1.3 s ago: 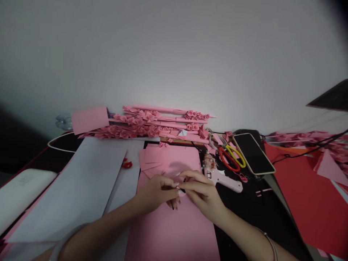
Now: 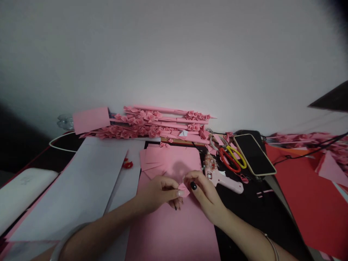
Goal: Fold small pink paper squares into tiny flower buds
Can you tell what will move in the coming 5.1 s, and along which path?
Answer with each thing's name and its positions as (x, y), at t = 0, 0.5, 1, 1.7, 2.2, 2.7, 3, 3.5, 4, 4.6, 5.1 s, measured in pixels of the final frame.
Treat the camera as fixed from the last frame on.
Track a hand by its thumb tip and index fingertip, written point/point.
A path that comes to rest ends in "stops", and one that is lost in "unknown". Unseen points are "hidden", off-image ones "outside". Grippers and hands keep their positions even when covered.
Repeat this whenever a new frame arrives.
small folded pink paper piece: (184, 191) (184, 196) (181, 181) (181, 180) (180, 181) (180, 181) (180, 183) (184, 197) (183, 198) (183, 197) (183, 192)
left hand: (187, 194)/(183, 202) (189, 198)/(183, 207) (184, 185)/(179, 196) (181, 182)/(182, 191) (183, 183)/(181, 194) (184, 184)/(181, 195) (184, 185)/(184, 193) (186, 198)/(185, 207) (184, 200)/(181, 204) (186, 198)/(181, 203) (182, 193)/(174, 201)
right hand: (192, 183)/(185, 182) (185, 190)/(187, 201) (192, 178)/(187, 179) (196, 180)/(181, 176) (198, 179)/(182, 179) (194, 186)/(182, 187) (196, 183)/(182, 188) (183, 188)/(192, 199) (184, 191)/(194, 200) (184, 189)/(193, 200) (186, 186)/(197, 197)

